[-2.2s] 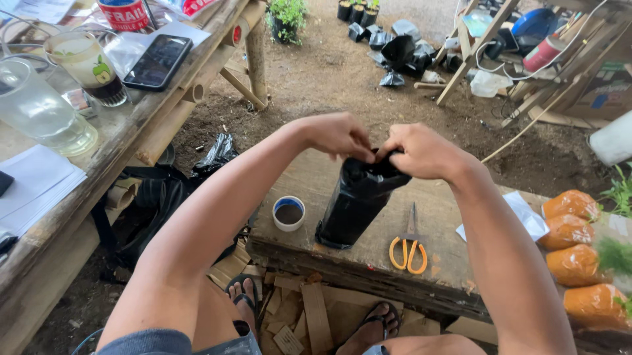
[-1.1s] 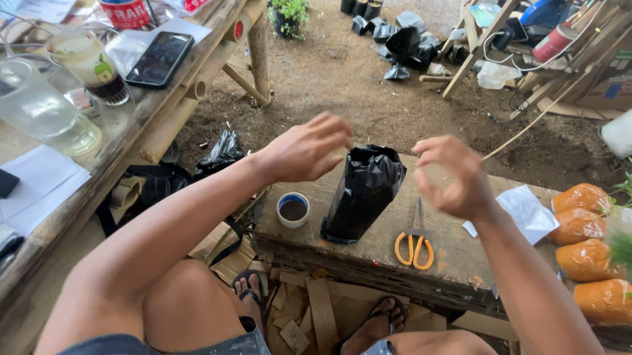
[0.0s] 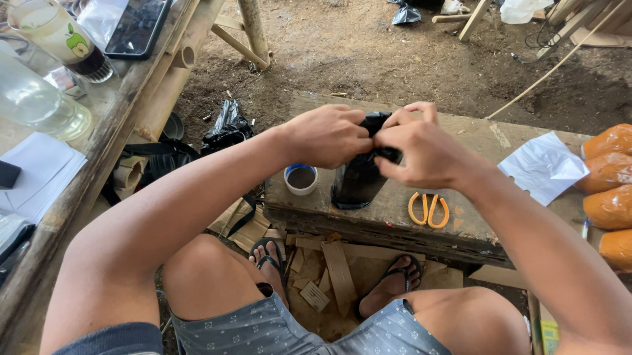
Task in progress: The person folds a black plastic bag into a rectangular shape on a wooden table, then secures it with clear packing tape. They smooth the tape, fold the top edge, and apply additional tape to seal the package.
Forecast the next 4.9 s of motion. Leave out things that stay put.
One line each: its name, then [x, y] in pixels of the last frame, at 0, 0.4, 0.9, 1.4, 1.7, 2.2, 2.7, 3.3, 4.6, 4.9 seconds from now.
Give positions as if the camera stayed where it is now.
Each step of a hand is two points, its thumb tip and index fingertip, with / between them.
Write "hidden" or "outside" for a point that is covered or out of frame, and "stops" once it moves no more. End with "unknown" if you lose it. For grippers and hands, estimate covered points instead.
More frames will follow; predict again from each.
black plastic-wrapped package: [361, 170] [371, 160] [367, 158] [364, 159] [364, 162] [367, 160] [371, 164] [379, 172] [368, 182] [367, 178]
left hand: [353, 154]/[354, 148] [361, 124]/[346, 112] [348, 130]/[329, 132] [364, 140]/[342, 135] [369, 131]/[362, 130] [366, 136]/[370, 142] [368, 180]/[374, 157] [382, 182]/[380, 170] [370, 181]/[372, 170] [374, 173]/[370, 158]
right hand: [386, 164]/[381, 152] [395, 123]/[396, 110] [408, 115]/[405, 108] [397, 142]/[389, 138] [393, 141]/[389, 131] [383, 176]/[386, 151] [384, 186]/[384, 158] [391, 180]/[398, 171] [385, 180]/[375, 150] [388, 170]/[375, 135]

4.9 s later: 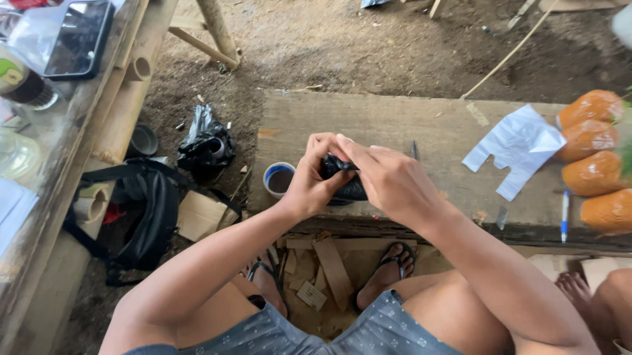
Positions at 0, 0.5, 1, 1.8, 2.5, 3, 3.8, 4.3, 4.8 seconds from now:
black plastic-wrapped package: [344, 179] [346, 177] [343, 173] [345, 147] [317, 152] [338, 162] [348, 174] stops
roll of clear packing tape: [279, 179] [279, 179] hidden hidden [336, 142] [352, 106] [362, 103] [369, 105] [377, 107]
left hand: [350, 172]/[344, 158] [356, 156]/[358, 139] [354, 167]/[364, 110] [353, 117]/[354, 93] [304, 121]/[295, 98] [371, 160]/[370, 147] [366, 93]/[336, 66] [366, 96]/[362, 84] [363, 96]/[366, 77]
right hand: [363, 170]/[344, 136] [365, 175]/[354, 145] [370, 166]/[359, 132] [275, 183]/[286, 198] [351, 168]/[363, 129] [354, 117]/[370, 93] [354, 119]/[364, 91] [353, 123]/[365, 90] [358, 118]/[379, 104]

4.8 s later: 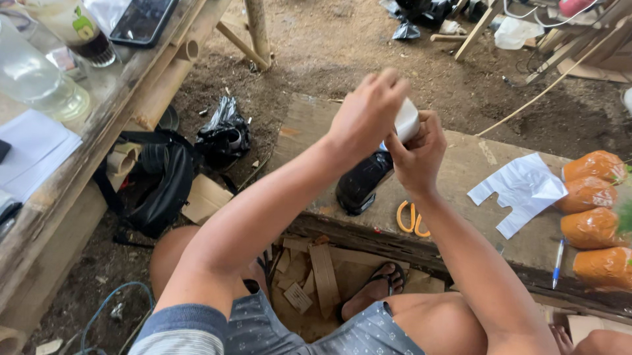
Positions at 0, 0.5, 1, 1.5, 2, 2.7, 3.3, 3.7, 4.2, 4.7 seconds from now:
black plastic-wrapped package: [367, 177] [367, 177] [363, 179] [362, 179] [374, 168] [371, 163] [367, 174] [366, 176] [361, 157] [338, 161]
roll of clear packing tape: [402, 121] [394, 128] [387, 129] [389, 130] [390, 127] [411, 146] [412, 177] [410, 191] [389, 174] [360, 147]
left hand: [391, 109]/[398, 92] [367, 129]/[370, 131] [362, 139]/[365, 139] [363, 138]/[364, 140] [396, 172]/[376, 133] [387, 151]/[368, 121] [370, 188]/[388, 159] [364, 191]/[386, 161] [381, 199]/[385, 147] [327, 161]/[343, 119]
right hand: [384, 127]/[404, 119] [384, 131]/[407, 127] [396, 134]/[409, 113] [401, 143]/[406, 112] [419, 132]/[405, 120] [407, 120]/[407, 139] [407, 167]/[415, 181] [398, 182]/[408, 195] [380, 164]/[387, 161] [388, 133]/[373, 140]

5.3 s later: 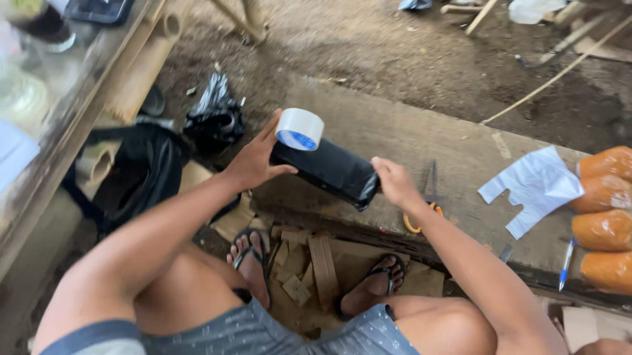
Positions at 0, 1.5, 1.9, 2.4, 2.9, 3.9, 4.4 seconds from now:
black plastic-wrapped package: [326, 167] [320, 186] [335, 188] [336, 184] [345, 187] [353, 189] [344, 189]
roll of clear packing tape: [299, 129] [303, 149] [309, 157] [376, 194] [414, 208] [413, 214] [413, 208]
left hand: [294, 172]/[283, 113] [290, 162]/[288, 127] [288, 161]/[300, 137] [287, 168]/[301, 143] [293, 170]/[306, 147] [327, 196]/[307, 147] [409, 255]/[399, 195]
right hand: [374, 160]/[371, 163] [304, 162]/[316, 149] [308, 169]/[321, 158] [367, 197]/[381, 192] [416, 202]/[424, 209] [407, 202]/[416, 213] [402, 201]/[411, 207]

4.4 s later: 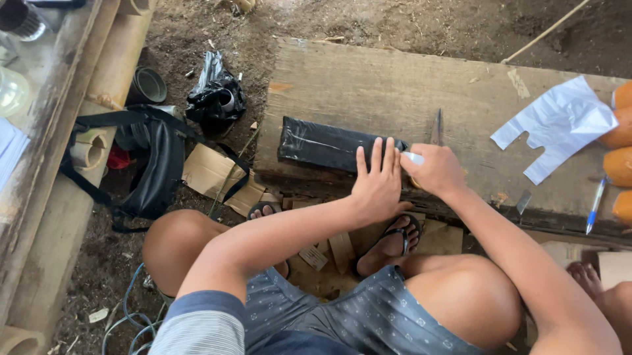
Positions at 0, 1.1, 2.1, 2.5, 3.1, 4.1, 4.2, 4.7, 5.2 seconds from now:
black plastic-wrapped package: [339, 150] [334, 144] [321, 118] [320, 111] [322, 120] [315, 122] [315, 121] [314, 119] [292, 105]
roll of clear packing tape: [413, 162] [404, 165] [310, 57] [317, 47] [339, 62] [371, 123] [370, 125] [372, 142] [348, 130]
left hand: [411, 210]/[396, 149] [382, 186]/[421, 127] [339, 114]/[289, 17] [323, 93]/[307, 35] [340, 105]/[326, 50] [322, 140]/[336, 100] [322, 141]/[335, 98] [315, 139]/[330, 93] [318, 134]/[330, 89]
right hand: [400, 155]/[412, 160] [395, 155]/[408, 158] [306, 48]/[300, 37] [324, 147]/[346, 69] [365, 30]/[357, 27] [374, 107]/[384, 130] [373, 112]/[383, 134] [368, 130]/[382, 144] [353, 104]/[353, 123]

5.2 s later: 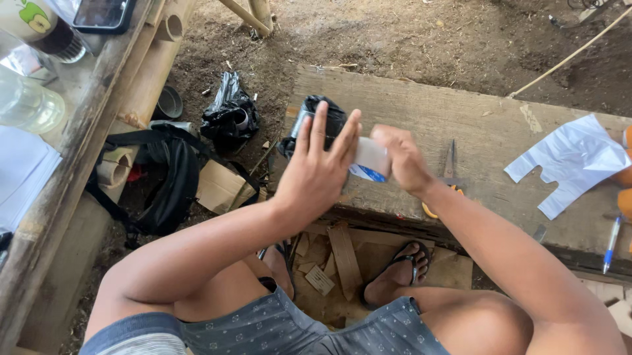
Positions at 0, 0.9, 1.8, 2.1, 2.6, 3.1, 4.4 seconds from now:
black plastic-wrapped package: [318, 135] [340, 165] [348, 169] [347, 169] [351, 169] [358, 170] [358, 171]
roll of clear packing tape: [369, 160] [316, 143] [336, 152] [354, 159] [400, 178] [427, 190] [421, 205]
left hand: [342, 164]/[357, 122] [311, 173]/[294, 124] [313, 129]/[309, 131] [316, 132]/[311, 133] [316, 135]/[312, 136] [319, 136]/[314, 138] [314, 130]/[303, 133]
right hand: [376, 136]/[374, 153] [363, 161]/[379, 133] [340, 174]/[351, 153] [352, 169]/[366, 157] [411, 176]/[421, 180] [422, 180]/[432, 190] [420, 189]/[424, 200]

